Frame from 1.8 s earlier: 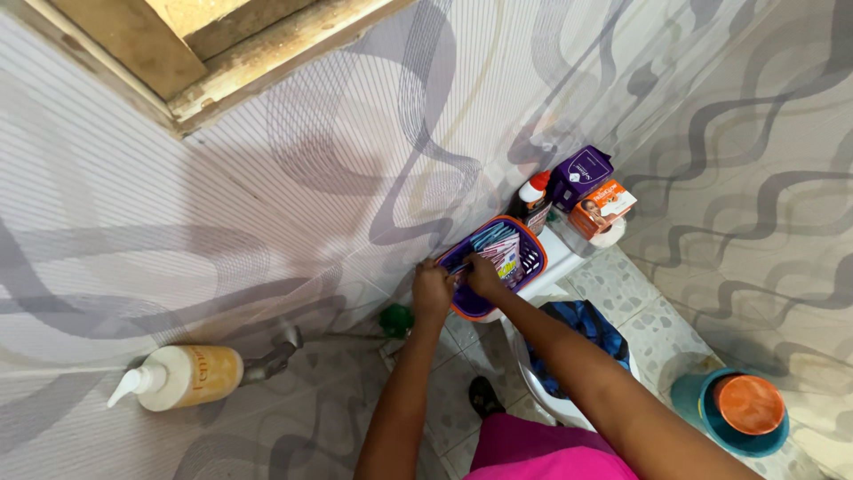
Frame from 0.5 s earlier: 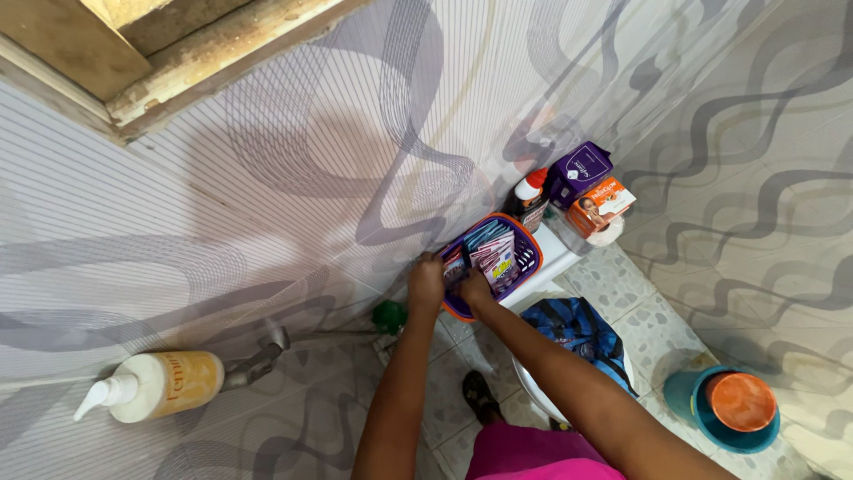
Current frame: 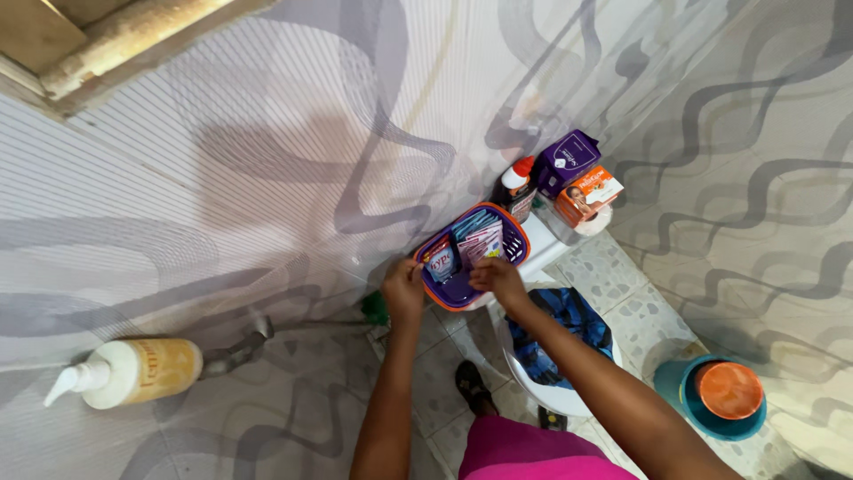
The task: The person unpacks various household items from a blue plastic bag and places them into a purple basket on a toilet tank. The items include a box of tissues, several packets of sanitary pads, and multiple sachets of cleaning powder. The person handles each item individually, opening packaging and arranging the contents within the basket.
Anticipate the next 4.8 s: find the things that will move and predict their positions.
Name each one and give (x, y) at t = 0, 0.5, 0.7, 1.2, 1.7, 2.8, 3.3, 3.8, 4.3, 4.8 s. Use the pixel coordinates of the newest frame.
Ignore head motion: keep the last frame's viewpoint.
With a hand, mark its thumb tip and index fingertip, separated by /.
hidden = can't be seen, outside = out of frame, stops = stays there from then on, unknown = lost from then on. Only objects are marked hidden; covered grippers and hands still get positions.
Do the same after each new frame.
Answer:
blue and black striped plastic bag: (566, 333) (566, 333) (571, 334) (559, 328) (558, 335) (556, 327) (576, 352) stops
blue and red Hypo sachet: hidden hidden hidden hidden hidden (550, 361) (576, 318) (630, 302) (642, 294) (656, 280)
blue and red Hypo sachet: hidden hidden hidden hidden hidden (576, 375) (602, 382) (637, 376) (672, 376) (734, 358)
left hand: (420, 265)/(415, 264) (538, 331)/(537, 323) (549, 341)/(548, 337) (547, 365)/(543, 347) (528, 338)/(522, 309) (566, 336)/(562, 344) (573, 331)/(563, 318) (639, 334)/(614, 308) (650, 326)/(622, 298) (660, 312)/(636, 272)
right hand: (485, 264)/(477, 263) (585, 313)/(579, 314) (585, 330)/(582, 329) (550, 342)/(552, 314) (539, 316)/(545, 318) (577, 379)/(569, 362) (604, 386)/(598, 368) (641, 368)/(632, 368) (669, 362)/(657, 366) (751, 334)/(727, 331)

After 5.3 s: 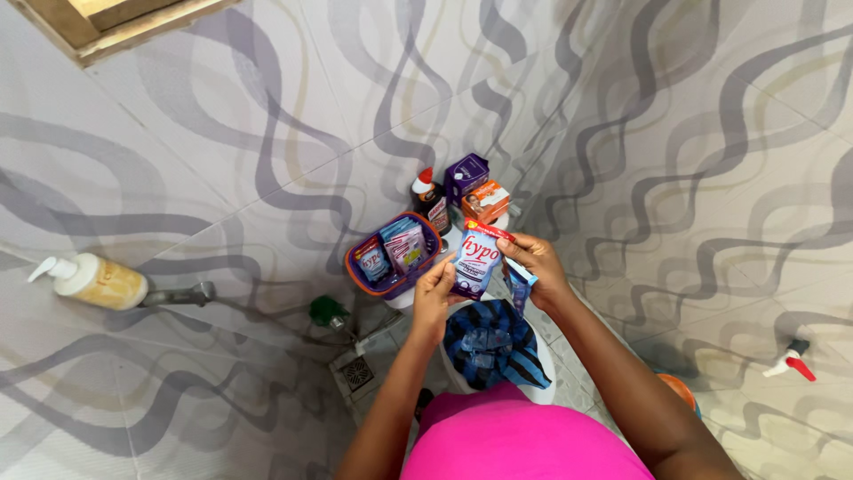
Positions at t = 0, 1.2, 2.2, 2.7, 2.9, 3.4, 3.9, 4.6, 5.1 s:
blue and red Hypo sachet: (477, 259) (436, 277) (436, 298) (430, 299) (425, 291) (380, 258) (383, 271) (386, 267) (398, 273)
left hand: (451, 265)/(461, 252) (421, 285)/(445, 286) (418, 287)/(436, 298) (422, 293)/(432, 298) (432, 304)/(422, 284) (388, 271)/(379, 256) (382, 284)/(370, 268) (375, 276)/(368, 264) (389, 271)/(382, 271)
right hand: (501, 243)/(493, 243) (419, 346)/(410, 323) (436, 333)/(449, 290) (449, 302)/(453, 301) (444, 295)/(448, 294) (400, 255)/(394, 244) (398, 266)/(396, 264) (406, 274)/(396, 254) (481, 282)/(474, 278)

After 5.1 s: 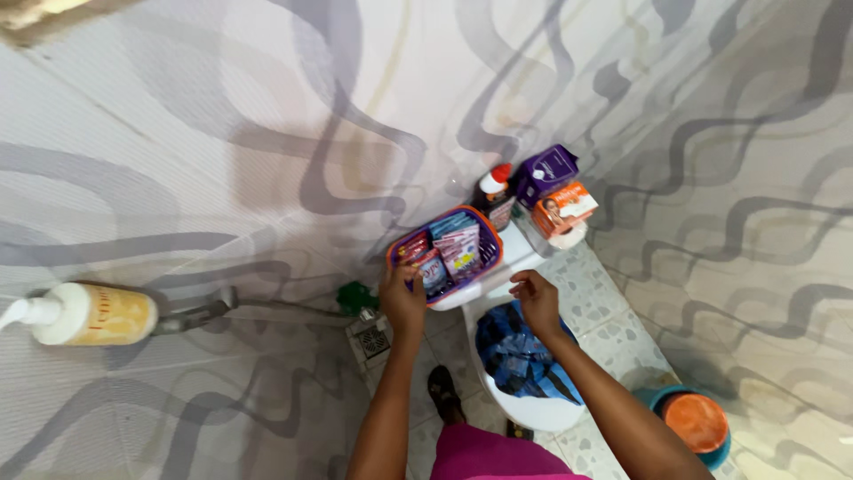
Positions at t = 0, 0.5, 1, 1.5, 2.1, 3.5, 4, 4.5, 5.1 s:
blue and black striped plastic bag: (525, 353) (521, 342) (514, 336) (514, 339) (514, 343) (607, 408) stops
blue and red Hypo sachet: hidden hidden hidden hidden hidden (528, 324) (523, 288) (539, 297) (531, 309)
blue and red Hypo sachet: hidden hidden hidden hidden (511, 348) (581, 332) (575, 317) (570, 292) (559, 309)
left hand: (421, 272)/(413, 271) (510, 352)/(513, 345) (503, 365)/(498, 346) (490, 346)/(478, 316) (493, 362)/(492, 330) (545, 354)/(542, 329) (515, 289)/(520, 285) (565, 320)/(560, 303) (558, 332)/(553, 316)
right hand: (522, 285)/(514, 280) (557, 349)/(556, 343) (516, 358)/(505, 340) (514, 344)/(497, 324) (526, 341)/(520, 334) (586, 326)/(567, 305) (590, 333)/(573, 305) (581, 296)/(583, 271) (584, 321)/(580, 297)

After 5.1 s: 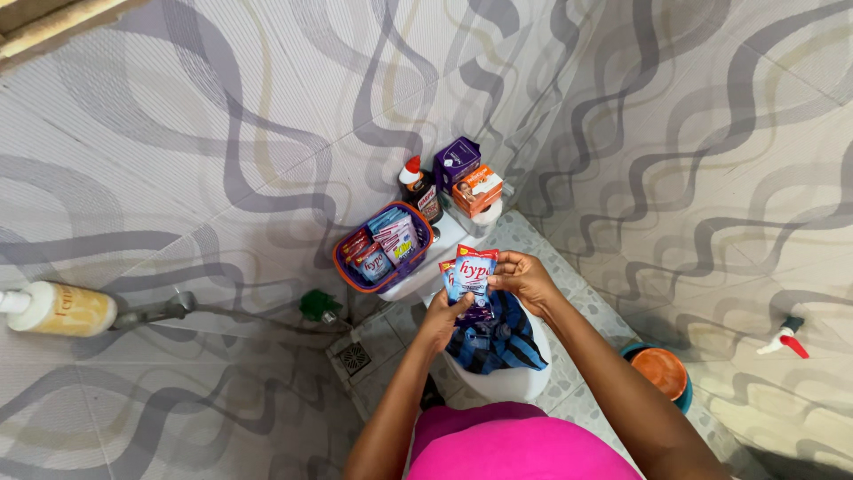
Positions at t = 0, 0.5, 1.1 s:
blue and red Hypo sachet: (473, 275) (470, 294) (463, 310)
left hand: (474, 294)/(473, 284) (476, 310)/(476, 297) (472, 320)/(469, 310)
right hand: (491, 279)/(488, 261) (491, 294)/(489, 278) (488, 306)/(486, 296)

